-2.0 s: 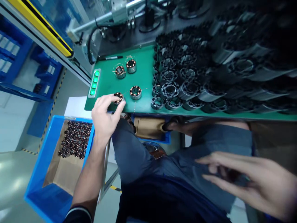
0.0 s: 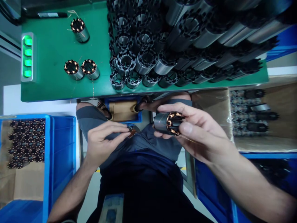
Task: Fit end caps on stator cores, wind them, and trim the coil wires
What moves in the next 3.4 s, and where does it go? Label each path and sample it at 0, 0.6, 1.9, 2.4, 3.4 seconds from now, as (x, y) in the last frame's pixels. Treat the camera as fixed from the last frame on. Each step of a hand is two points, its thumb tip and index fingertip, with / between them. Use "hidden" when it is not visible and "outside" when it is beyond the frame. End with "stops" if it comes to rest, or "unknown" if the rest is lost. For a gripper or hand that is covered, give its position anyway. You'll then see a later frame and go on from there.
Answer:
copper-wound stator core: (169, 123) (161, 136) (136, 136) (136, 138) (141, 154)
left hand: (130, 132)/(129, 131) (134, 131)/(132, 131) (151, 137)/(141, 126) (153, 137)/(142, 127) (153, 161)/(154, 151)
right hand: (174, 123)/(158, 108) (160, 138)/(149, 124) (142, 146)/(148, 136) (139, 136)/(138, 127) unknown

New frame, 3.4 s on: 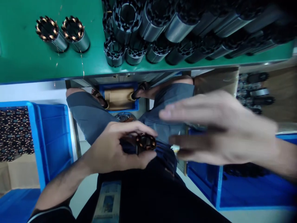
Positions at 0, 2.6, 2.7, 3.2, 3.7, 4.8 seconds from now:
copper-wound stator core: (143, 143) hidden (13, 39) stops
copper-wound stator core: hidden outside hidden (163, 109) (181, 98) (170, 123)
left hand: (156, 150)/(158, 139) outside unknown

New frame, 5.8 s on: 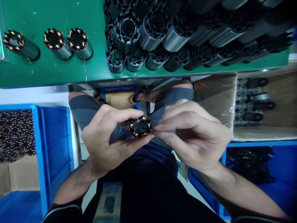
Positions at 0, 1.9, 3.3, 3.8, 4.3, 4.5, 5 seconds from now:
copper-wound stator core: (139, 126) (148, 144) (128, 144) (110, 140) (100, 130) (107, 129) (107, 132)
blue-handled wire cutters: hidden hidden hidden hidden (154, 135) (136, 132) (131, 134)
left hand: (158, 130)/(147, 117) (155, 152)/(159, 140) (134, 144)/(133, 149) (111, 139)/(112, 141) (115, 130)/(100, 134) (121, 129)/(108, 133) (118, 129)/(109, 135)
right hand: (148, 140)/(150, 133) (168, 168)/(181, 163) (229, 91)/(256, 103) unknown

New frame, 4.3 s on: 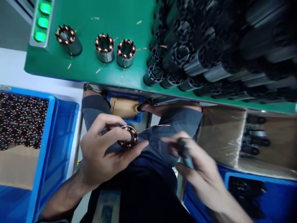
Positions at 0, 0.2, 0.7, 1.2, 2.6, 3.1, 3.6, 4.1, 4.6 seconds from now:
copper-wound stator core: (68, 40) (68, 40) (68, 40) (68, 40) (68, 40) (68, 40) (105, 107) (135, 134) (130, 125)
copper-wound stator core: (128, 136) (135, 137) (132, 140) (133, 125) (14, 161) hidden hidden hidden hidden
blue-handled wire cutters: (185, 153) (162, 145) (155, 145) (153, 134) hidden (134, 135) (155, 144) (160, 143) (156, 131)
left hand: (142, 139)/(131, 141) (149, 139)/(138, 141) (145, 138)/(136, 143) (137, 127)/(133, 128) (16, 152)/(16, 156) (30, 101)/(0, 76) (123, 110)/(109, 108) (153, 143)/(143, 141) (139, 135)/(131, 129)
right hand: (166, 156)/(152, 140) (157, 156)/(145, 132) (152, 153)/(139, 132) (151, 140)/(144, 119) unknown

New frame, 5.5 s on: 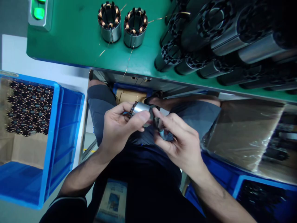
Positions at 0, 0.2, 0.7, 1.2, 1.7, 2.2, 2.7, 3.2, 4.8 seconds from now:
copper-wound stator core: (110, 22) (110, 22) (110, 22) (110, 22) (90, 4) (145, 130) (141, 135) (143, 119) (109, 133)
copper-wound stator core: (141, 113) (118, 109) (25, 153) hidden hidden hidden hidden hidden hidden
blue-handled wire cutters: (161, 127) (155, 119) (157, 126) (159, 133) (162, 140) (170, 140) (168, 144) (157, 135) (150, 122)
left hand: (151, 108)/(143, 114) (120, 112)/(119, 113) (25, 144)/(21, 152) (27, 118)/outside (115, 35)/(97, 28) (167, 137)/(149, 138) (163, 145)/(149, 143) (155, 126)/(145, 128) (110, 147)/(104, 142)
right hand: (150, 129)/(150, 105) (150, 129)/(155, 101) unknown

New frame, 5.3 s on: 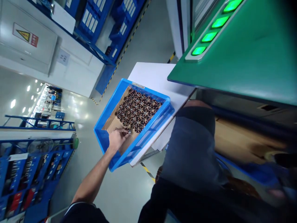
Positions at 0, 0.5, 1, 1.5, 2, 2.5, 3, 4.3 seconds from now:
copper-wound stator core: hidden hidden hidden outside outside hidden hidden (126, 135)
left hand: (130, 132)/(127, 132) (176, 114)/(172, 87) unknown

